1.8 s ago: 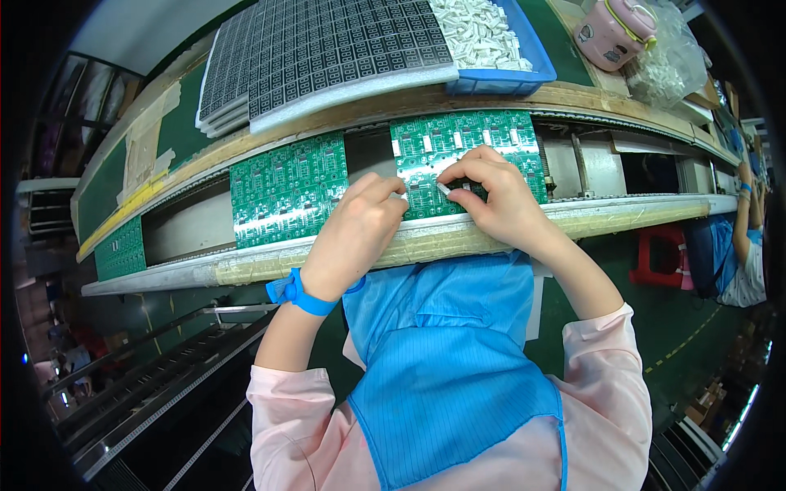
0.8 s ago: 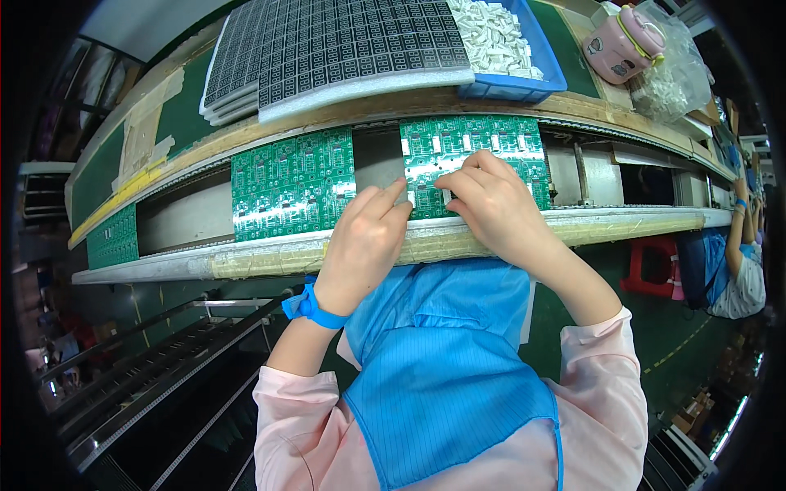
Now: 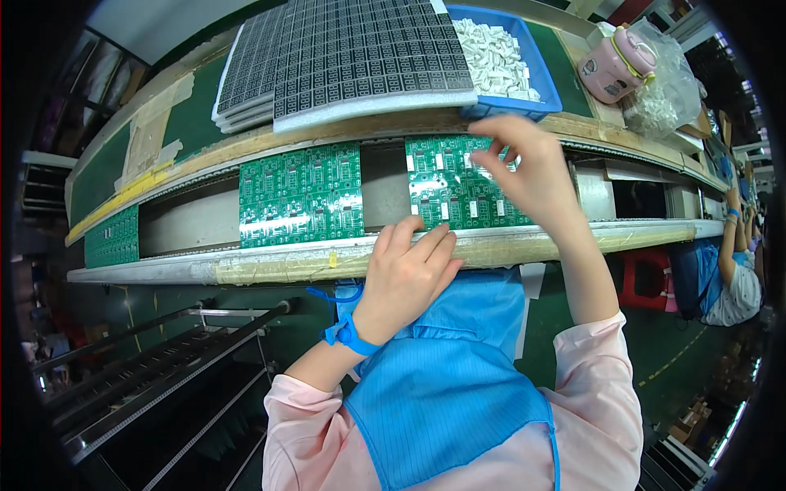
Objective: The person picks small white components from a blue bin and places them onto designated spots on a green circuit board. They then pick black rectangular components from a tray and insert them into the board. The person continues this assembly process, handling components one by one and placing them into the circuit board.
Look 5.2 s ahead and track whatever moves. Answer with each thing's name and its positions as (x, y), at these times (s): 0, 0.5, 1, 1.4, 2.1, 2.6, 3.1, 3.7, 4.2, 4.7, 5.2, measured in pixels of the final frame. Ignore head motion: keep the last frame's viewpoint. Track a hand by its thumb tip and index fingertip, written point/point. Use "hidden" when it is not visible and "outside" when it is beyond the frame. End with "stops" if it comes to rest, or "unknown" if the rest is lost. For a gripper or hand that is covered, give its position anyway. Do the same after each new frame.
black seven-segment display: hidden hidden hidden hidden (460, 72) (534, 165) (512, 170) stops
left hand: (453, 263)/(450, 238) (442, 255)/(433, 240) (434, 98)/(433, 82) (430, 105)/(431, 69) (436, 91)/(436, 66) (436, 84)/(440, 66) (429, 77)/(423, 63) (481, 227)/(496, 210) stops
right hand: (475, 158)/(474, 131) (465, 90)/(461, 68) (469, 100)/(461, 84) (454, 100)/(449, 76) (469, 85)/(467, 59) (529, 170)/(530, 153) (519, 181)/(519, 170) (526, 183)/(520, 170) stops

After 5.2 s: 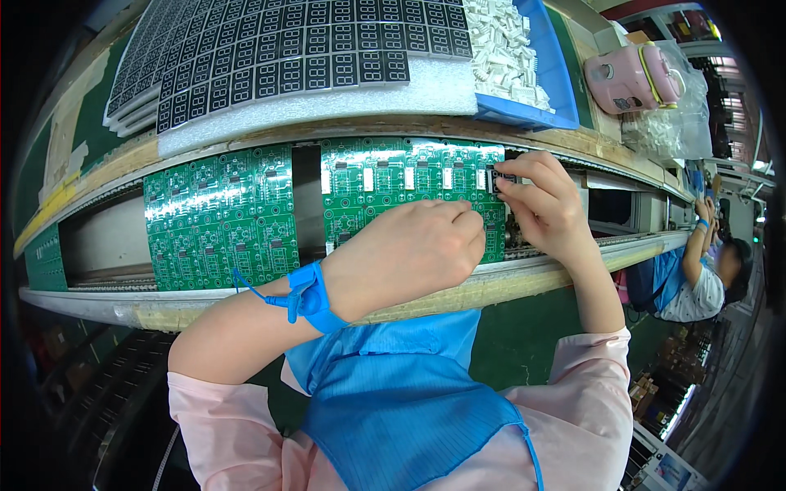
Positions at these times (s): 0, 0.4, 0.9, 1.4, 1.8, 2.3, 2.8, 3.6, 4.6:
right hand: (508, 196)/(505, 183) (509, 197)/(506, 184) (517, 203)/(504, 185) (515, 200)/(505, 183) (512, 200)/(505, 182) (509, 198)/(502, 179) (516, 201)/(503, 182) (516, 204)/(510, 178) (495, 253)/(502, 246)

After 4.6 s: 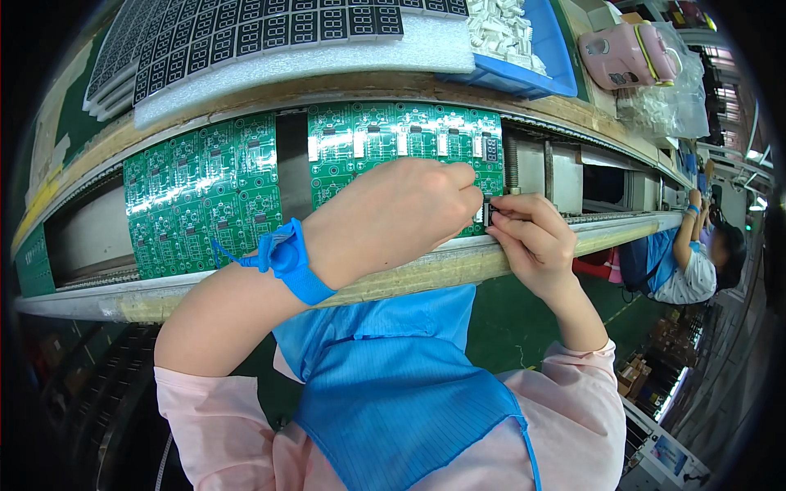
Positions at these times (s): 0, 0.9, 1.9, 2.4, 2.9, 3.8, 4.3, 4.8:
left hand: (450, 225)/(455, 201) (452, 222)/(453, 202) (458, 168)/(495, 140) (347, 46)/(347, 4) (362, 50)/(360, 7) (392, 49)/outside (399, 14)/outside (445, 159)/(456, 133)
right hand: (490, 226)/(499, 217) (501, 229)/(499, 220) (468, 195)/(467, 180) (470, 160)/(465, 146) (473, 159)/(468, 147) stops

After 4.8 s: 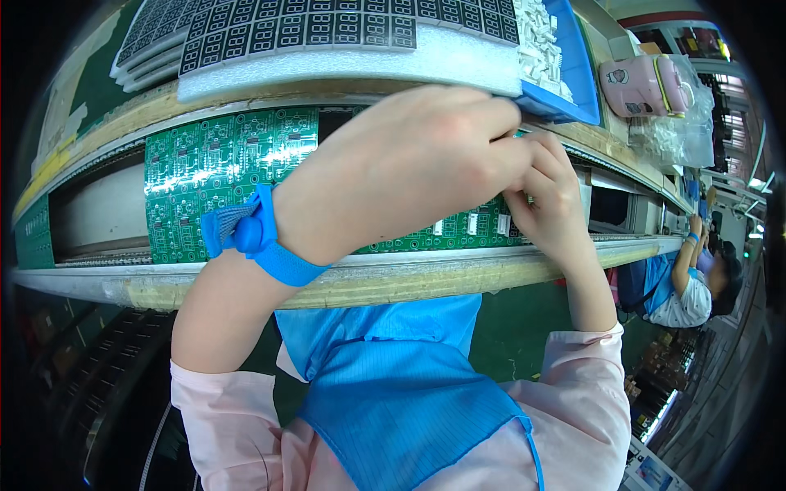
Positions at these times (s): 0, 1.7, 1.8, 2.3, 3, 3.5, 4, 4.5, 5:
black seven-segment display: hidden hidden hidden (452, 188) (452, 155) (450, 155) (453, 154) (463, 155) hidden
left hand: (486, 174)/(500, 151) (434, 215)/(429, 202) (441, 220)/(443, 203) (445, 209)/(443, 187) (442, 172)/(454, 162) (438, 170)/(452, 162) (441, 169)/(456, 162) (456, 171)/(462, 156) (408, 195)/(458, 144)
right hand: (503, 178)/(502, 165) (496, 191)/(499, 171) (500, 199)/(507, 180) (520, 195)/(527, 178) (496, 195)/(498, 196) (496, 205)/(498, 197) (492, 205)/(494, 196) (495, 202)/(499, 188) (465, 197)/(474, 181)

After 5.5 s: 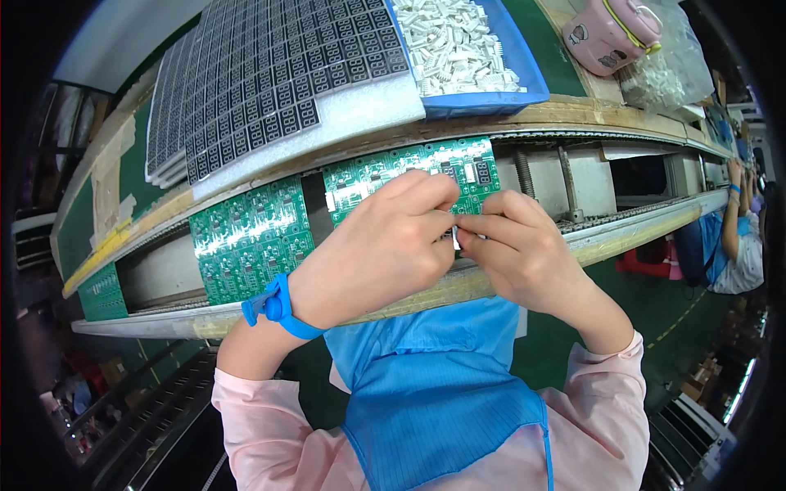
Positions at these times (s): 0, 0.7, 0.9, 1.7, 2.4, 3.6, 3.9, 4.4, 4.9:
black seven-segment display: (457, 237) (471, 236) (473, 237) (469, 238) (453, 237) (452, 237) (452, 236) (445, 237) (453, 236)
left hand: (427, 258)/(437, 238) (409, 215)/(406, 203) (410, 215)/(406, 203) (425, 202)/(414, 197) (433, 258)/(447, 237) (425, 257)/(438, 242) (423, 255)/(437, 243) (411, 257)/(423, 246) (415, 255)/(431, 242)
right hand: (478, 250)/(470, 231) (486, 250)/(477, 239) (486, 247)/(481, 241) (488, 251)/(485, 237) (485, 202)/(486, 185) (487, 215)/(490, 213) (485, 217)/(489, 212) (481, 219)/(483, 210) (482, 220)/(480, 205)

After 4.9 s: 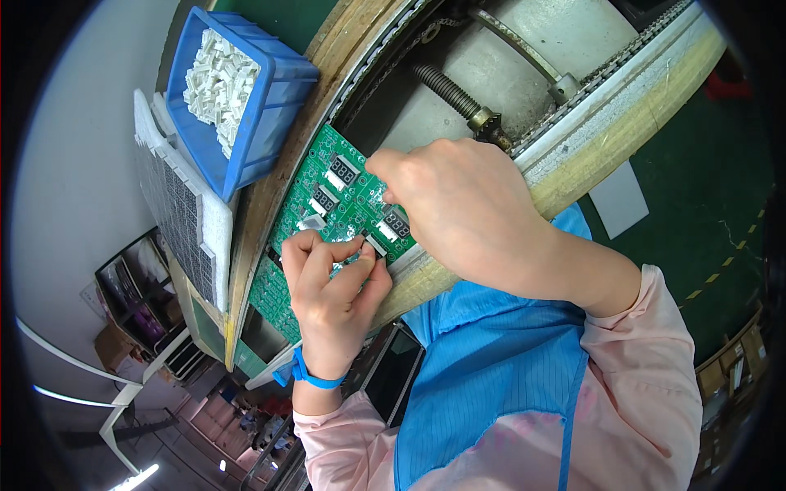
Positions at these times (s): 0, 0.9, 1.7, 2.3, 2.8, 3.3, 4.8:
black seven-segment display: (312, 222) (312, 222) (295, 247) (304, 242) (342, 193) stops
left hand: (373, 266)/(368, 255) (314, 240)/(283, 212) (282, 265)/(280, 237) (304, 251)/(304, 236) (342, 234)/(258, 197) stops
right hand: (414, 193)/(398, 182) (394, 190)/(387, 176) (307, 267)/(271, 263) (316, 253)/(270, 251) (357, 196)/(333, 200) stops

